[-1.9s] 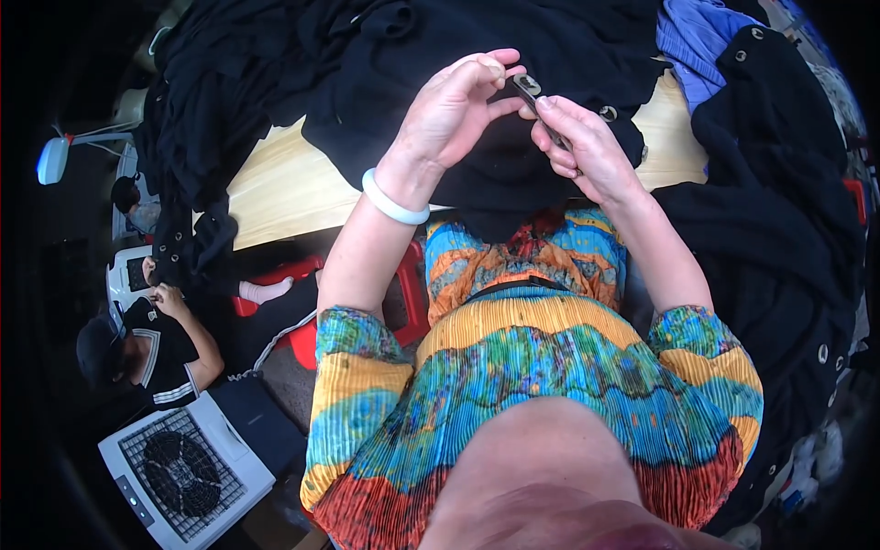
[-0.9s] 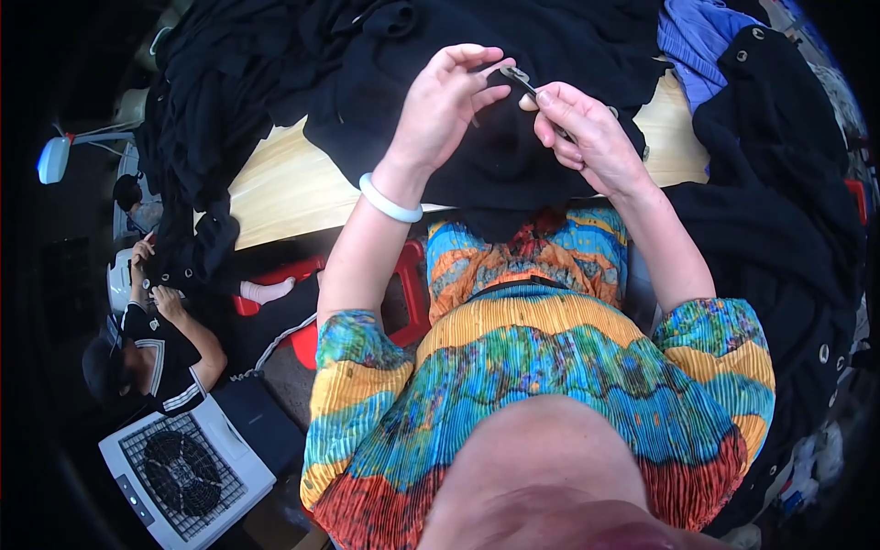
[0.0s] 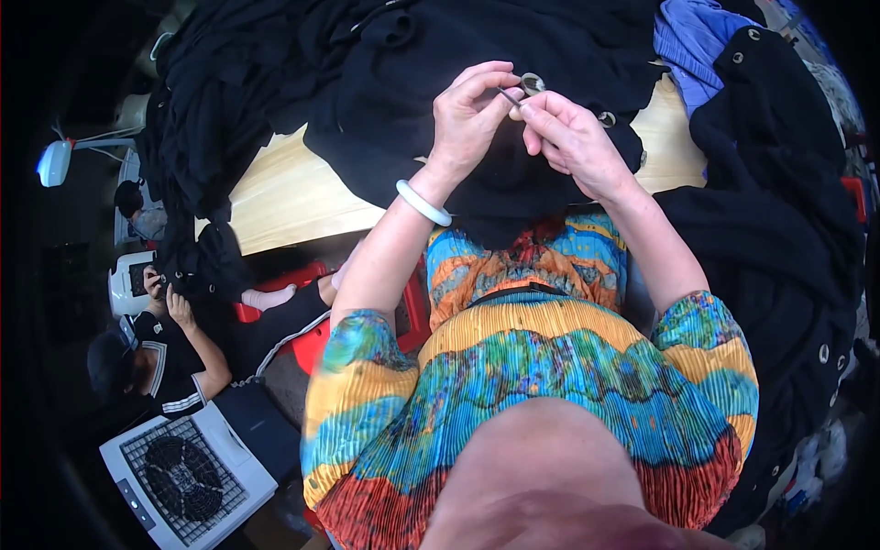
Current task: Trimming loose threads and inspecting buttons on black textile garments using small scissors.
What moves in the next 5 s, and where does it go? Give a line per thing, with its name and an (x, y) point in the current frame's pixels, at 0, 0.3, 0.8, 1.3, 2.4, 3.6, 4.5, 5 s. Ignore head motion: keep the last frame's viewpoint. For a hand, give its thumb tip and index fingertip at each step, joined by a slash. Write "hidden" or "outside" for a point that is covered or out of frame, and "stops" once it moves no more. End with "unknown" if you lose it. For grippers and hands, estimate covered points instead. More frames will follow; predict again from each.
small thread snips: (517, 103) (518, 104) (548, 90) hidden (548, 64) (565, 49) (555, 49) (565, 90)
black buttoned cardigan: (503, 132) (504, 133) (507, 125) (449, 128) (492, 102) (509, 82) (519, 117) (516, 127)
left hand: (512, 92)/(516, 79) (512, 94)/(517, 78) (495, 72)/(498, 79) (503, 114)/(501, 127) (484, 121)/(481, 98) (508, 58)/(517, 52) (511, 122)/(526, 76) (500, 117)/(507, 79)
right hand: (529, 105)/(516, 114) (530, 106)/(517, 114) (568, 97)/(550, 105) (521, 158)/(524, 138) (534, 96)/(513, 62) (561, 72)/(538, 53) (545, 77)/(520, 51) (548, 120)/(531, 72)

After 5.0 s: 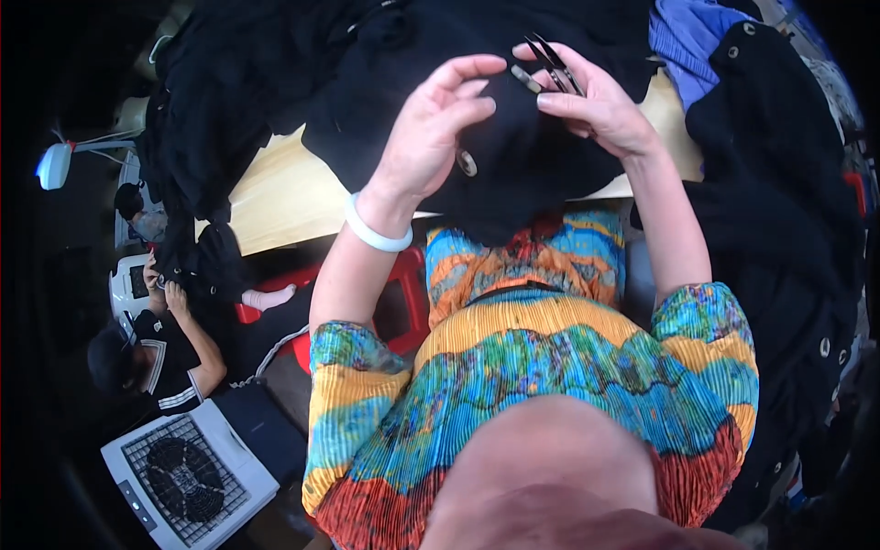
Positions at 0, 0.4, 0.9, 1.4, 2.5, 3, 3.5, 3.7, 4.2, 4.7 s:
small thread snips: (557, 70) (594, 26) (552, 62) (548, 58) (541, 71) (541, 66) (553, 60) (559, 73) (544, 75) (543, 77)
black buttoned cardigan: (509, 107) (506, 104) (489, 119) (496, 122) (500, 132) (500, 128) (500, 121) (495, 116) (500, 127) (497, 133)
left hand: (493, 97)/(498, 62) (466, 130)/(471, 85) (460, 107)/(467, 69) (468, 109)/(458, 94) (476, 111)/(475, 109) (465, 105)/(457, 88) (473, 97)/(473, 75) (467, 89)/(459, 70) (490, 103)/(478, 85) (473, 110)/(475, 89)
right hand: (540, 99)/(522, 55) (572, 44)/(568, 24) (544, 89)/(517, 37) (532, 90)/(512, 54) (525, 103)/(506, 65) (532, 90)/(507, 67) (527, 79)/(524, 52) (518, 90)/(530, 46) (513, 94)/(524, 58) (522, 99)/(509, 56)

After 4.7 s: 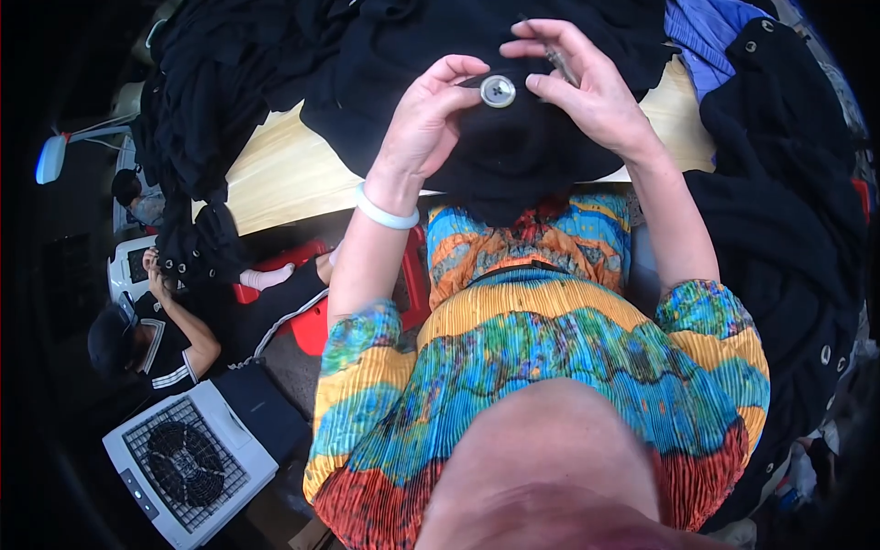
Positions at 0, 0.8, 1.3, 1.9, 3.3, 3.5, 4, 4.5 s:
small thread snips: (555, 58) (557, 51) (551, 55) (541, 60) (599, 47) (569, 91) (566, 80) (569, 43)
black buttoned cardigan: (506, 113) (486, 107) (481, 53) (520, 113) (493, 119) (505, 122) (515, 118) (507, 97)
left hand: (481, 88)/(484, 68) (458, 75)/(456, 71) (516, 94)/(520, 78) (501, 86)/(498, 69) (468, 103)/(478, 76) (486, 96)/(493, 73) (500, 102)/(492, 67) (492, 89)/(470, 57)
right hand: (533, 79)/(521, 34) (527, 78)/(521, 40) (556, 87)/(522, 61) (561, 84)/(515, 62) (550, 68)/(550, 23) (535, 101)/(521, 53) (536, 83)/(529, 57) (534, 70)/(530, 47)

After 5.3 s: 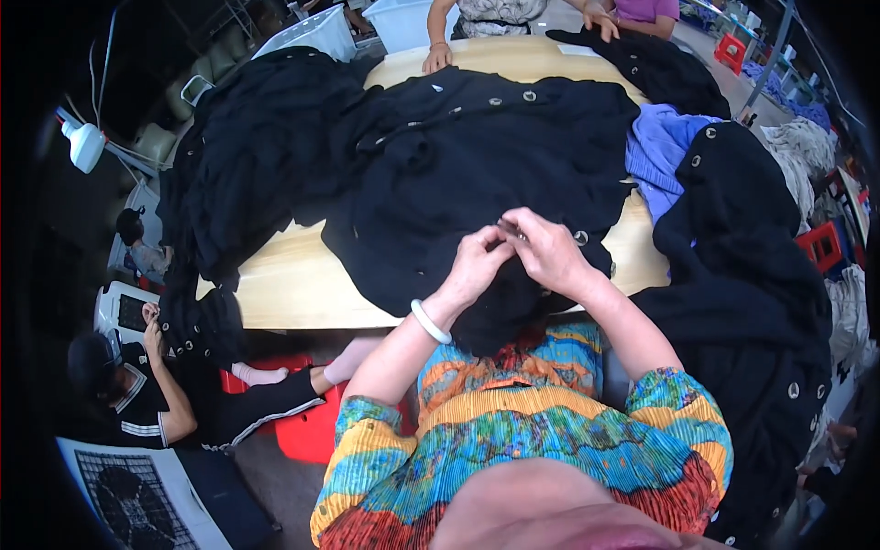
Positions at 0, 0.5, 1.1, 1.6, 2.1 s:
small thread snips: (510, 228) (506, 222) (513, 218) (515, 213) (567, 237)
black buttoned cardigan: (474, 179) (479, 218) (488, 223) (489, 202) (470, 213)
left hand: (512, 244)/(513, 244) (475, 197)/(476, 196) (489, 202)/(490, 199) (444, 181)/(448, 178) (290, 228)/(290, 223)
right hand: (515, 234)/(511, 220) (510, 223)/(496, 236) (515, 217)/(504, 230) (528, 211)/(516, 215) (544, 242)/(554, 233)

